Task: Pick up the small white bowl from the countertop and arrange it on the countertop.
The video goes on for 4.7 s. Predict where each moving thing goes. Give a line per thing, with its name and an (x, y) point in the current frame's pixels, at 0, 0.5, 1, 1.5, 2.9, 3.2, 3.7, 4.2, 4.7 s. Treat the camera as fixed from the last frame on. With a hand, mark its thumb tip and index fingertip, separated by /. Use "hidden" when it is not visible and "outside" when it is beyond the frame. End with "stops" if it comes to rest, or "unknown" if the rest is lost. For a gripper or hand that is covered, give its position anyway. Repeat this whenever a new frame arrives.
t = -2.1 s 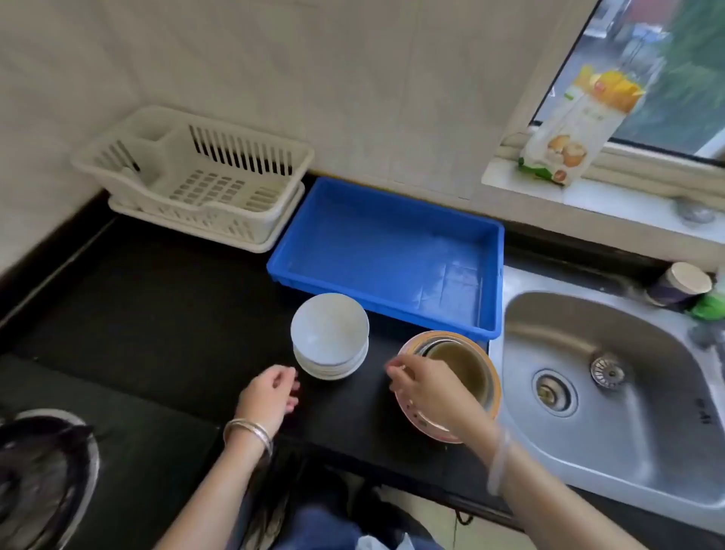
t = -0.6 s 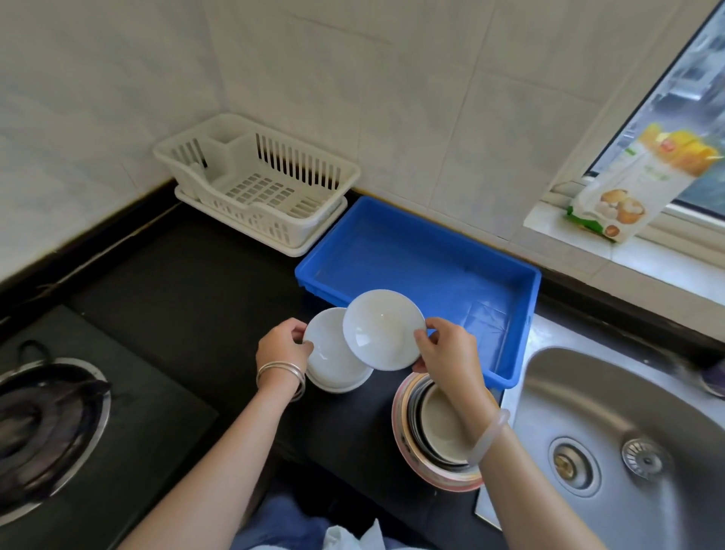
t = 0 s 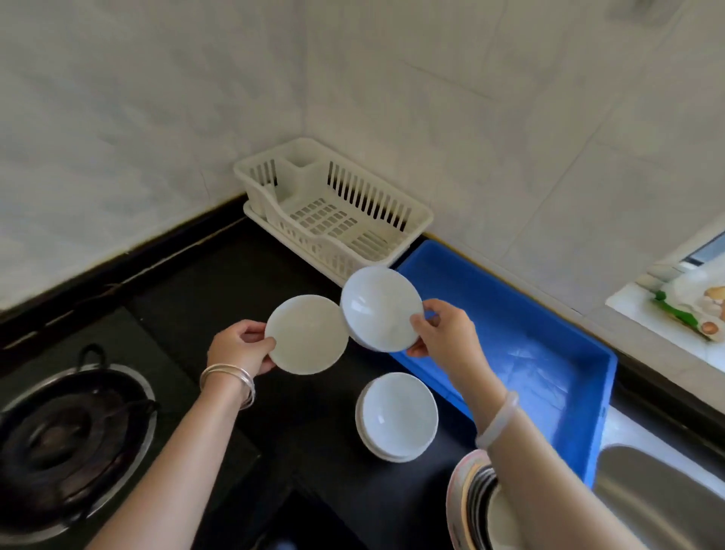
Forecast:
small white bowl: (382, 308) (275, 268) (254, 257) (248, 252) (225, 228) stops
small white bowl: (307, 335) (209, 292) (195, 279) (190, 271) (177, 255) stops
small white bowl: (400, 414) (400, 414) (400, 414) (400, 414) (400, 414) (400, 414) (400, 414) (405, 409) (440, 397)
left hand: (273, 340)/(273, 328) (186, 307)/(178, 298) (175, 292)/(166, 286) (180, 288)/(176, 290) (173, 275)/(164, 277) (224, 295)/(222, 291) (354, 384)/(357, 376) (361, 397)/(362, 388) (363, 394)/(365, 386)
right hand: (416, 314)/(410, 306) (296, 271)/(301, 263) (273, 262)/(274, 257) (265, 258)/(272, 255) (246, 230)/(252, 235) (278, 245)/(272, 253) (414, 385)/(416, 377) (440, 394)/(443, 392) (475, 393)/(477, 392)

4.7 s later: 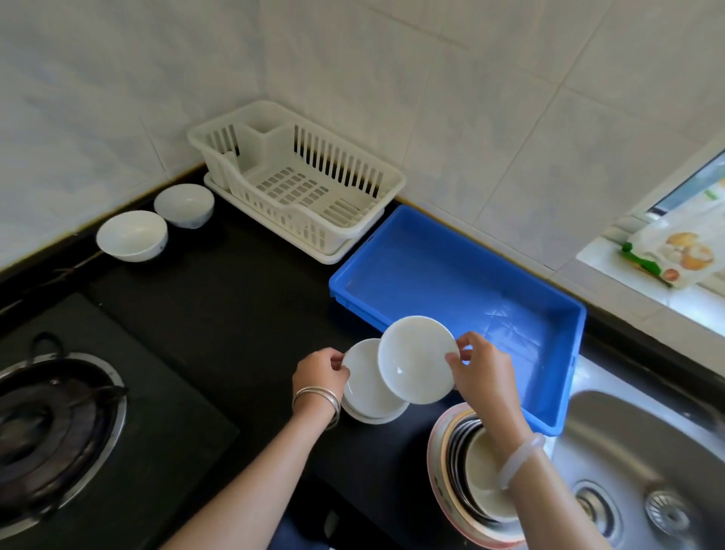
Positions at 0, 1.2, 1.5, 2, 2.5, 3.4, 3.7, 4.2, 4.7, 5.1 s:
small white bowl: (418, 359) (260, 256) (250, 254) (248, 252) (235, 240) (224, 229) stops
small white bowl: (372, 378) (185, 285) (180, 279) (179, 277) (172, 267) stops
small white bowl: hidden (379, 387) (379, 387) (379, 387) (379, 387) (379, 387) (379, 387) (379, 387) (377, 379) (399, 357)
white bowl: hidden hidden hidden hidden hidden hidden hidden hidden (344, 396) (370, 386)
left hand: (341, 363)/(344, 355) (161, 304)/(154, 297) (159, 297)/(149, 288) (162, 298)/(154, 298) (163, 288)/(158, 292) (166, 287)/(156, 287) (202, 300)/(198, 295) (332, 370)/(332, 355) (337, 382)/(339, 369) (343, 383)/(339, 369)
right hand: (451, 352)/(453, 350) (275, 256)/(278, 249) (264, 254)/(269, 247) (262, 254)/(268, 253) (248, 246)/(255, 244) (245, 233)/(254, 238) (283, 248)/(276, 253) (396, 367)/(401, 356) (418, 360)/(419, 361) (436, 352)/(430, 346)

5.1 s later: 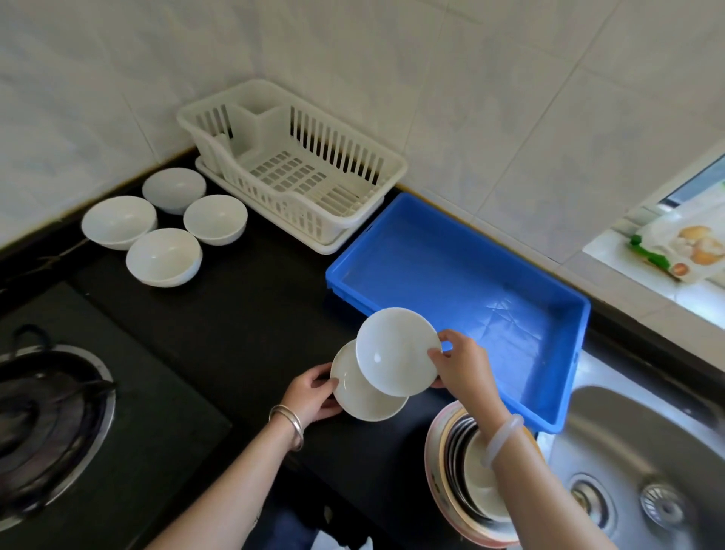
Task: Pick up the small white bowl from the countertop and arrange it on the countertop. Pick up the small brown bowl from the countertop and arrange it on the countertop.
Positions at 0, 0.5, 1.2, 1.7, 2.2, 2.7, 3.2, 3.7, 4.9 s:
small white bowl: (398, 352) (350, 304) (279, 261) (276, 262) (267, 253) (264, 251) stops
white bowl: (367, 382) (285, 340) (206, 301) (208, 300) stops
small brown bowl: (493, 476) (493, 476) (493, 476) (493, 476) (493, 476) (493, 476) (493, 476) (493, 476) (531, 479)
left hand: (339, 379)/(336, 363) (252, 353)/(247, 340) (183, 325)/(175, 319) (185, 324)/(179, 319) (188, 320)/(190, 318) (189, 319)/(190, 318) (314, 356)/(319, 350) (470, 445)/(467, 424) (471, 442)/(475, 442)
right hand: (436, 348)/(430, 342) (378, 302)/(376, 297) (298, 269)/(299, 265) (294, 270)/(298, 265) (286, 263)/(290, 260) (288, 256)/(291, 260) (374, 304)/(363, 310) (517, 452)/(526, 452) (557, 466)/(567, 472)

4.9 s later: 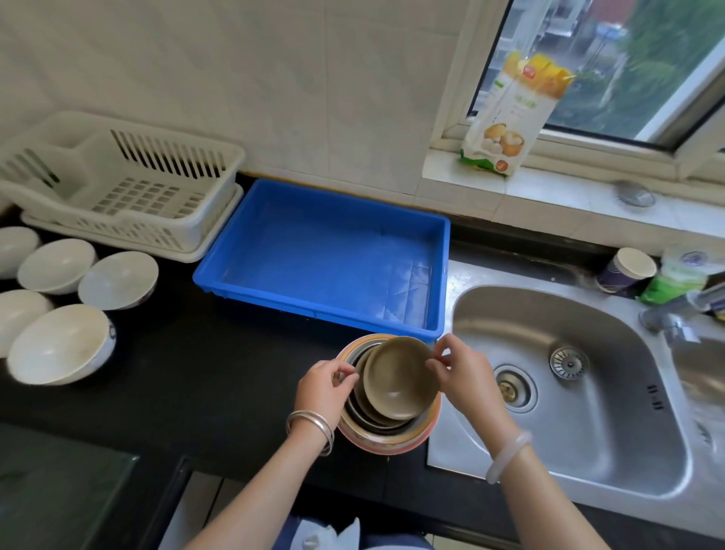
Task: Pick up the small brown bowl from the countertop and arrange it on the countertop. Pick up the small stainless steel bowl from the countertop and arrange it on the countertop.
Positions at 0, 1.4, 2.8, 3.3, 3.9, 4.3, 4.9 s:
small brown bowl: (401, 378) (203, 309) (167, 311) stops
small brown bowl: (372, 401) (167, 371) (141, 374) (130, 374) stops
small stainless steel bowl: hidden hidden (347, 368) (347, 368) (381, 387) (403, 378) (410, 364)
small stainless steel bowl: hidden hidden hidden hidden hidden (371, 400) (378, 386)
left hand: (355, 371)/(358, 370) (128, 392)/(130, 392) (90, 395)/(85, 388) (236, 361)/(239, 352) (351, 376)/(351, 357) (352, 369)/(349, 353) (349, 368)/(350, 365)
right hand: (430, 359)/(437, 361) (238, 305)/(229, 301) (200, 302)/(207, 301) (350, 327)/(347, 331) (416, 373)/(423, 375) (440, 373)/(446, 377) (447, 362)/(443, 356)

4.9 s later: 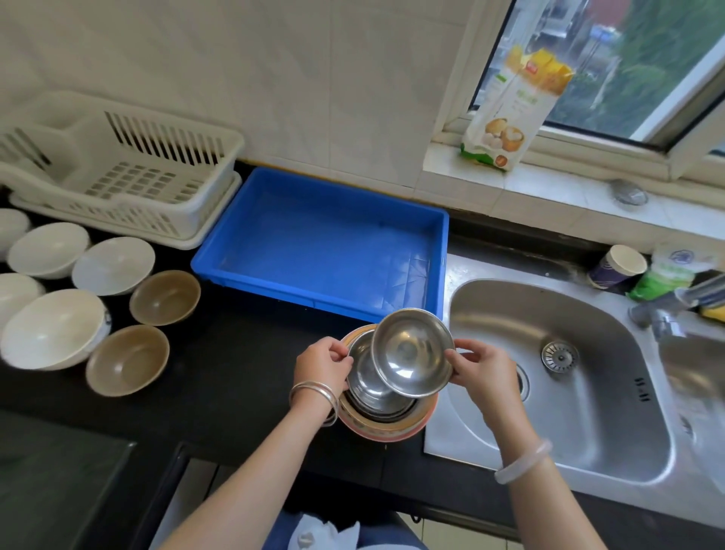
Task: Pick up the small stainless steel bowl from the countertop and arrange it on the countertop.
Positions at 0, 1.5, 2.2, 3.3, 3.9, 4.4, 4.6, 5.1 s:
small stainless steel bowl: (412, 352) (225, 320) stops
small stainless steel bowl: (378, 374) (202, 389) (199, 390) (189, 390) stops
small stainless steel bowl: hidden (377, 365) (377, 365) (377, 365) (391, 379) (411, 369) (417, 366) (420, 338)
stainless steel bowl: hidden hidden hidden hidden (368, 394) (368, 394) (380, 383) (373, 363)
left hand: (350, 356)/(351, 353) (160, 407)/(155, 405) (154, 404)/(147, 400) (352, 368)/(343, 345) (350, 377)/(342, 343) (349, 373)/(343, 352) (350, 364)/(344, 349) (334, 339)/(335, 336)
right hand: (446, 352)/(443, 345) (263, 314)/(262, 311) (259, 313)/(262, 310) (403, 376)/(424, 354) (425, 371)/(423, 355) (444, 366)/(437, 365) (451, 364)/(444, 359) (451, 334)/(443, 332)

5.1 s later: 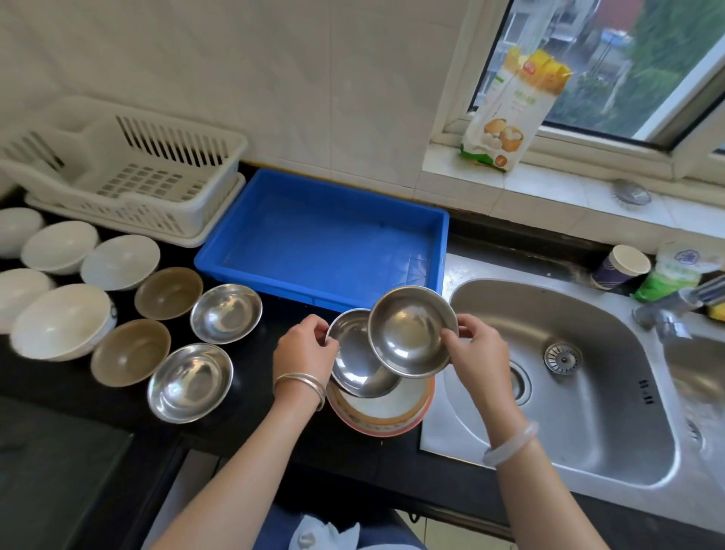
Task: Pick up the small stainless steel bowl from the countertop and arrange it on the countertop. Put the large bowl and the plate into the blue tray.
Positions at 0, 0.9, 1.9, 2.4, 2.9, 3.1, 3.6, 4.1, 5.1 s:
small stainless steel bowl: (412, 331) (290, 326) stops
stainless steel bowl: (364, 354) (263, 403) stops
large orange-rimmed bowl: (382, 378) (382, 378) (382, 378) (382, 378) (377, 371) (373, 376) (376, 375) (468, 413) (480, 441)
left hand: (329, 334)/(330, 331) (232, 408)/(229, 406) (220, 410)/(222, 407) (236, 373)/(242, 369) (335, 371)/(332, 357) (329, 365)/(335, 353) (331, 349)/(342, 338) (425, 370)/(433, 359) (442, 395)/(444, 375)
right hand: (445, 329)/(436, 326) (328, 312)/(327, 321) (323, 318)/(319, 326) (372, 306)/(367, 310) (422, 344)/(413, 350) (422, 354)/(414, 359) (428, 364)/(425, 367) (527, 422)/(524, 424) (537, 451)/(542, 451)

